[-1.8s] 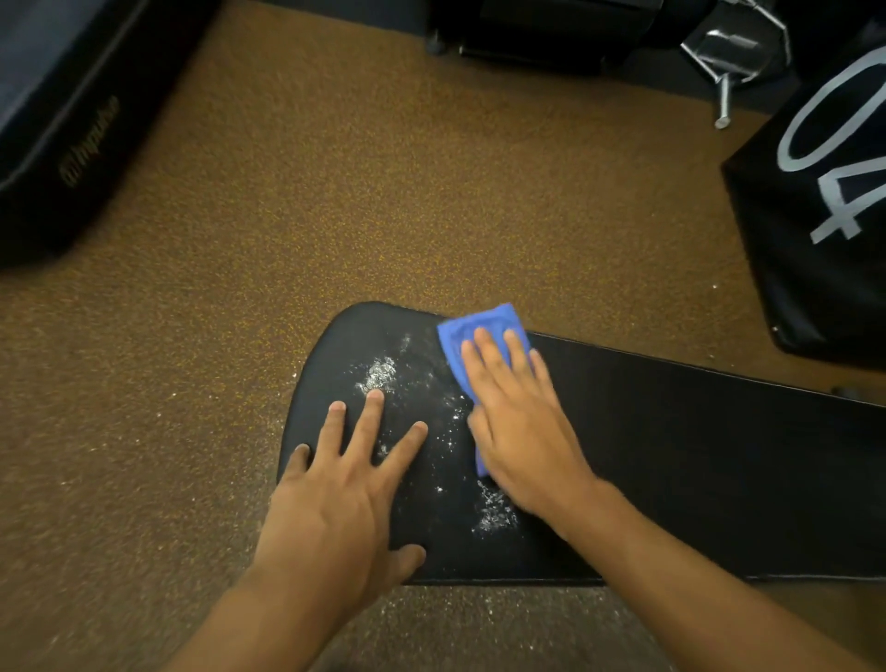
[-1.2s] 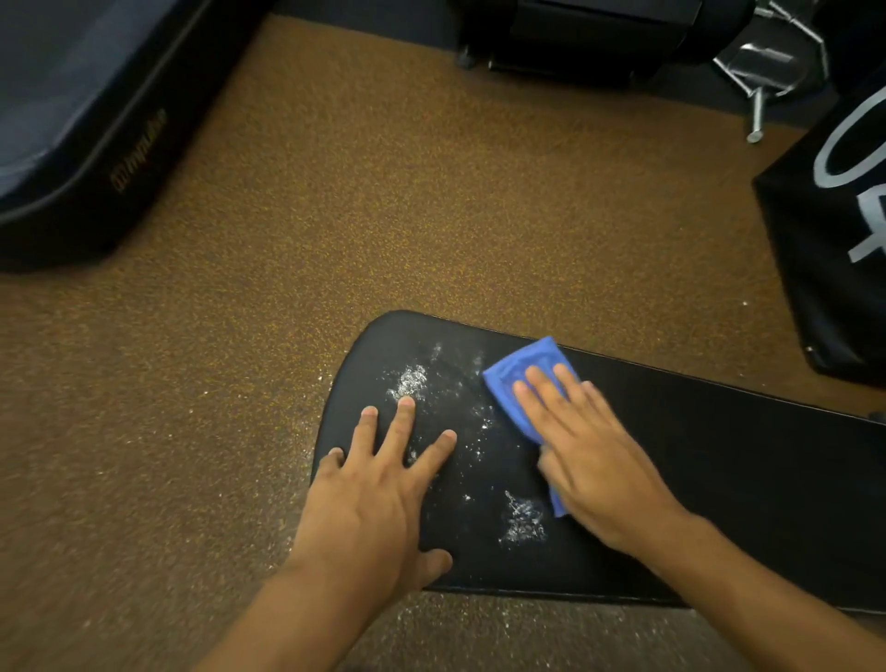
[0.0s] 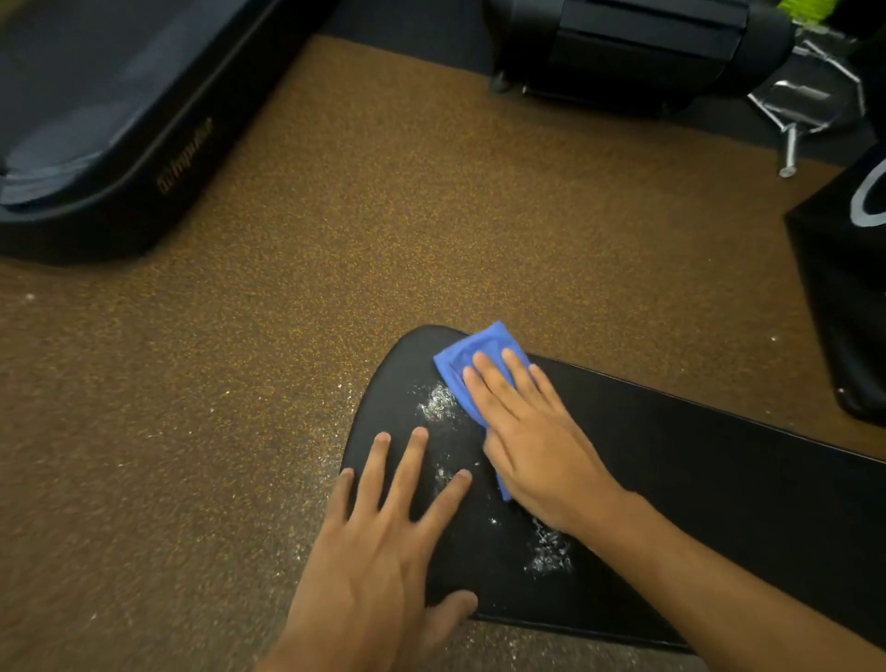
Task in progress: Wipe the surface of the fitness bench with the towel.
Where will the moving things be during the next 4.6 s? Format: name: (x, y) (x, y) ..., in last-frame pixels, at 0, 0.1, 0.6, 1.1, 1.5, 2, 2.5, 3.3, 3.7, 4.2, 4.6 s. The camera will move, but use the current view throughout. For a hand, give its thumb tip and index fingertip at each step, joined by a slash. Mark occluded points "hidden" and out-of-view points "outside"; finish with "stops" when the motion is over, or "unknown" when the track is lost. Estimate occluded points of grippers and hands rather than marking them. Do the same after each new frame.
blue towel: (483, 370) (500, 373) (481, 351) (460, 350) (454, 345) (460, 367) (465, 378) (435, 343) (448, 349) (443, 353) (449, 342)
left hand: (468, 636)/(455, 499) (465, 646)/(449, 507) (466, 619)/(450, 495) (473, 605)/(460, 477) (473, 593)/(464, 476) (477, 592)/(463, 472) (475, 607)/(460, 488) (469, 606)/(453, 496) (471, 609)/(454, 497) stops
right hand: (497, 430)/(475, 372) (517, 431)/(492, 373) (495, 400)/(479, 343) (469, 405)/(456, 348) (464, 387)/(452, 333) (471, 420)/(452, 362) (486, 437)/(458, 379) (451, 387)/(433, 332) (465, 395)/(446, 338) (454, 409)/(433, 352) (454, 387)/(442, 332)

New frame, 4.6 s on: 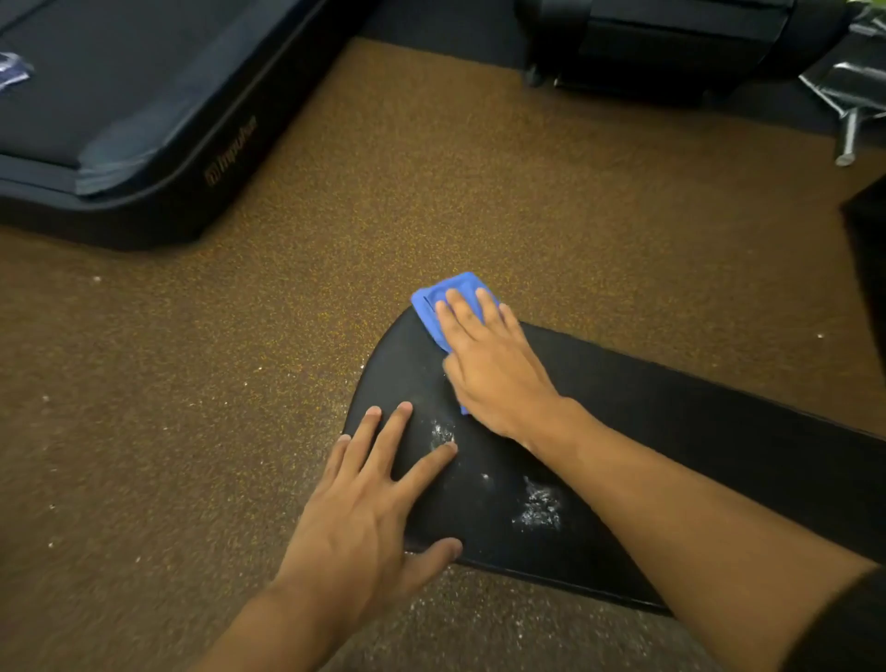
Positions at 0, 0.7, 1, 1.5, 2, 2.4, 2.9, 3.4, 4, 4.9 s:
blue towel: (451, 309) (426, 398) (408, 419) (414, 443) (421, 468) (376, 450) (375, 446) (412, 433) (420, 402) (449, 415)
left hand: (458, 555)/(450, 453) (428, 322)/(428, 298) (467, 338)/(465, 299) (476, 346)/(474, 300) stops
right hand: (454, 351)/(446, 301) (445, 456)/(422, 395) (413, 494)/(398, 420) (432, 516)/(409, 443) (444, 543)/(417, 469) (392, 525)/(372, 452) (400, 516)/(372, 449) (432, 500)/(406, 435) (416, 464)/(411, 399) (442, 489)/(441, 418)

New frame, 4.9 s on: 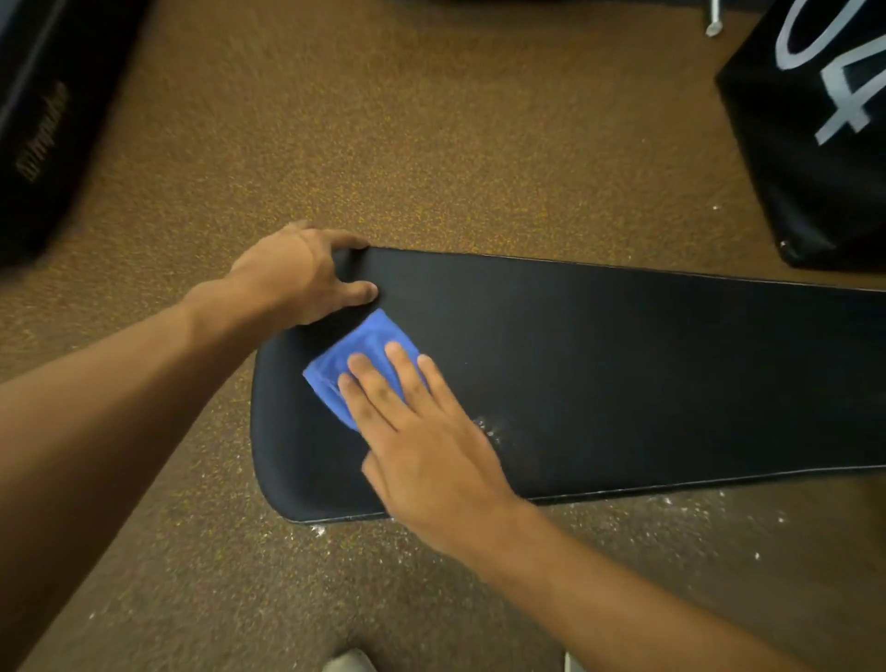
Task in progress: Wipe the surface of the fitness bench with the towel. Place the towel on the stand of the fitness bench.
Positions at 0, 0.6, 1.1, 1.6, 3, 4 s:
blue towel: (364, 370) (431, 430) (473, 383) (509, 349) (528, 373) hidden
left hand: (379, 292)/(363, 243) (380, 292)/(367, 241) (382, 291)/(364, 241) (380, 290)/(364, 241) (510, 381)/(533, 314) unknown
right hand: (375, 448)/(358, 375) (467, 509)/(428, 434) (491, 450)/(463, 383) (523, 406)/(503, 346) (552, 393)/(551, 406) unknown

